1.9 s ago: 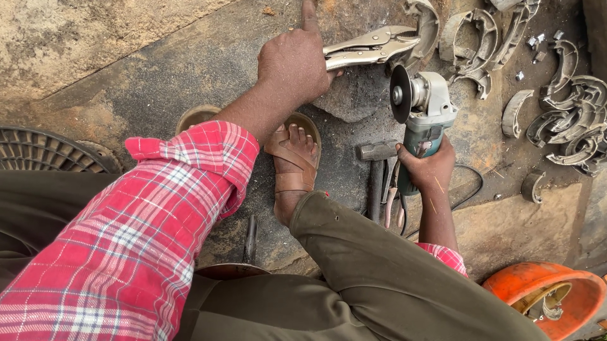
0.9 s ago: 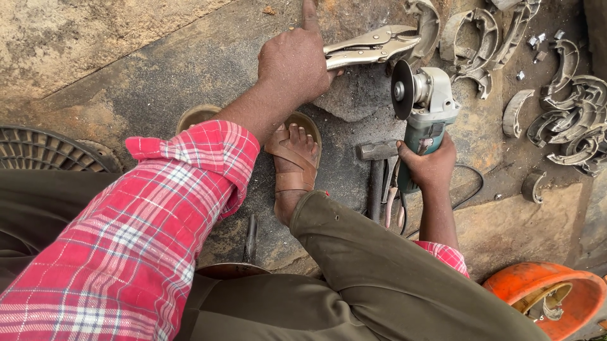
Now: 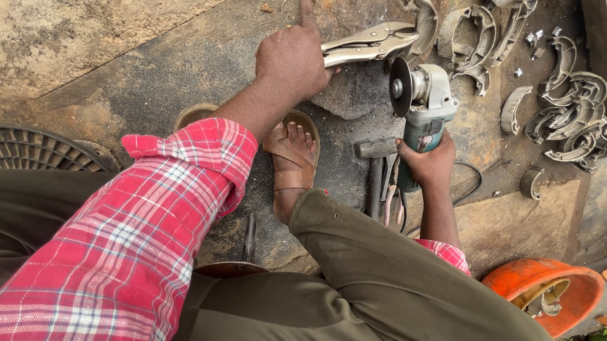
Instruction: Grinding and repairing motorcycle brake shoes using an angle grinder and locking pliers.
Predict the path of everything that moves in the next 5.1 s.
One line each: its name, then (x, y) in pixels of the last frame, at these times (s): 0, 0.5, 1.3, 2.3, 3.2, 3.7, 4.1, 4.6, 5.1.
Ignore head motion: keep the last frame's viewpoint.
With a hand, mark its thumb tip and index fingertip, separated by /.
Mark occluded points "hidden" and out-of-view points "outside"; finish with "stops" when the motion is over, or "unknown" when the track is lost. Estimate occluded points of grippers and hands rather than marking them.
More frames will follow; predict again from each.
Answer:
teal angle grinder: (423, 120) (421, 122) (437, 145) (418, 127) (423, 122) stops
left hand: (331, 69)/outside (335, 72)/outside (347, 70)/outside (346, 71)/outside (344, 70)/outside stops
right hand: (398, 144)/(420, 133) (399, 147)/(417, 136) (461, 160)/(421, 149) (399, 149)/(417, 131) (403, 144)/(420, 129) stops

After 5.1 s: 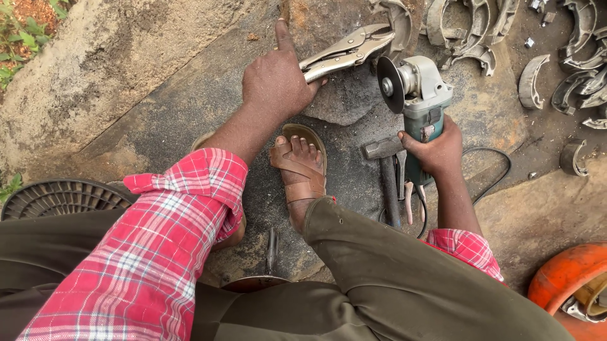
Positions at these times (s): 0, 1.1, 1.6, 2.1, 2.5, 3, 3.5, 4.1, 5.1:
teal angle grinder: (422, 110) (418, 111) (417, 111) (419, 111) (437, 123) (470, 134) (475, 132) outside outside
silver locking pliers: (346, 52) (348, 50) (347, 49) (344, 48) (332, 54) (317, 54) (316, 52) (316, 68) (321, 52)
curved metal brake shoe: (399, 15) (400, 20) (399, 20) (397, 18) (391, 23) (393, 21) (389, 17) (368, 36) hidden
left hand: (319, 83)/(272, 19) (319, 81)/(274, 19) (317, 81)/(272, 18) (316, 80)/(271, 16) (317, 83)/(267, 19) (288, 110)/(266, 92) (286, 109)/(264, 103) (277, 110)/(262, 115) (280, 104)/(280, 107)
right hand: (401, 137)/(419, 122) (400, 136)/(419, 123) (400, 136)/(418, 123) (397, 136)/(416, 123) (442, 128)/(410, 132) (433, 147)/(429, 142) (440, 148)/(438, 146) (433, 85)/(447, 69) (403, 88)/(417, 90)

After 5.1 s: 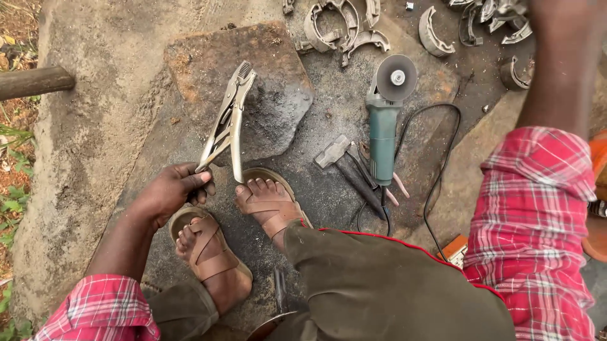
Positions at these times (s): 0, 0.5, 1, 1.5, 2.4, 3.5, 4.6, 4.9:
teal angle grinder: (385, 116) (385, 116) (385, 116) (385, 116) (417, 117) (411, 136) stops
silver locking pliers: (230, 116) (240, 127) (240, 126) (238, 119) (238, 119) (292, 124) (261, 161) (265, 159)
curved metal brake shoe: (350, 15) (350, 15) (330, 17) (284, 79) (206, 162) (210, 180) (224, 130) (229, 128)
left hand: (206, 177)/(212, 177) (212, 181)/(208, 182) (209, 178)/(200, 174) (258, 161)/(224, 126) (210, 172)/(197, 167) (224, 182)/(222, 179) (218, 127)/(223, 114) (226, 125)/(232, 113)
right hand: (298, 116)/(314, 110) (312, 123)/(320, 108) (330, 48)/(332, 25) (313, 109)/(308, 95) (392, 148)/(419, 152) (324, 134)/(282, 150) (264, 202)/(257, 190) (261, 198)/(260, 185)

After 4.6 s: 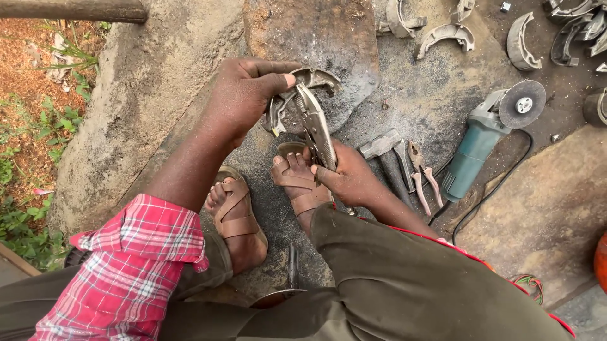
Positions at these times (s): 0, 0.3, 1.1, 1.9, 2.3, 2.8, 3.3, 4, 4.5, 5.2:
teal angle grinder: (487, 135) (487, 135) (487, 135) (487, 135) (487, 135) (487, 135) (487, 135) (499, 135) (502, 83) (444, 109)
silver locking pliers: (317, 129) (320, 128) (314, 136) (316, 139) (357, 98) (364, 100) (294, 66) (289, 66) (279, 72) (279, 72)
curved metal brake shoe: (296, 85) (301, 85) (312, 93) (313, 95) (356, 45) (381, 46) (331, 30) (327, 33) (327, 27) (327, 27)
left hand: (291, 81)/(297, 69) (298, 81)/(306, 70) (310, 80)/(312, 95) (312, 80)/(315, 96) (350, 190)/(316, 137) (340, 173)/(325, 144) (262, 117)/(260, 104) (269, 124)/(254, 70) (435, 193)/(417, 133) (399, 191)/(391, 163)
right hand: (314, 170)/(309, 156) (311, 166)/(312, 152) (318, 167)/(311, 149) (309, 169)/(312, 162) (325, 130)/(324, 119) (329, 117)/(332, 117) (326, 153)/(329, 127) (471, 153)/(480, 151) (450, 125)/(450, 110) (485, 114)/(428, 104)

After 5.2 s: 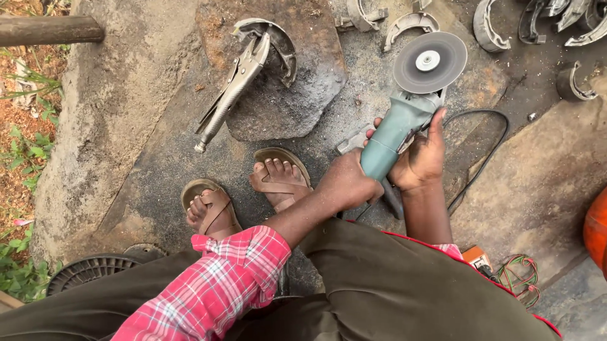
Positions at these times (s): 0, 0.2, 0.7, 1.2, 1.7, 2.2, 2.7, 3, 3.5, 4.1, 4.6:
teal angle grinder: (407, 112) (414, 114) (372, 113) (361, 104) (360, 99) (363, 98) (363, 97) (363, 96) (361, 95) (357, 95) (347, 94)
silver locking pliers: (237, 85) (237, 85) (252, 83) (258, 67) stops
curved metal brake shoe: (278, 39) (278, 39) (290, 40) (292, 37) (299, 32) (301, 30) (300, 30) (300, 29) (298, 30) stops
left hand: (372, 195)/(364, 166) (375, 198)/(364, 168) (231, 138)/(206, 98) (231, 117)/(206, 83) (237, 114)/(208, 76) (238, 112)/(209, 76) (238, 111)/(207, 75) (237, 111)/(207, 75) (238, 111)/(206, 77) stops
right hand: (448, 114)/(395, 106) (405, 143)/(382, 133) (374, 151)/(391, 115) (363, 147)/(379, 111) (364, 141)/(379, 107) (367, 139)/(383, 104) (367, 137)/(383, 103) (366, 137)/(383, 104) (366, 137)/(384, 103) (360, 135)/(375, 102) (350, 130)/(362, 97)

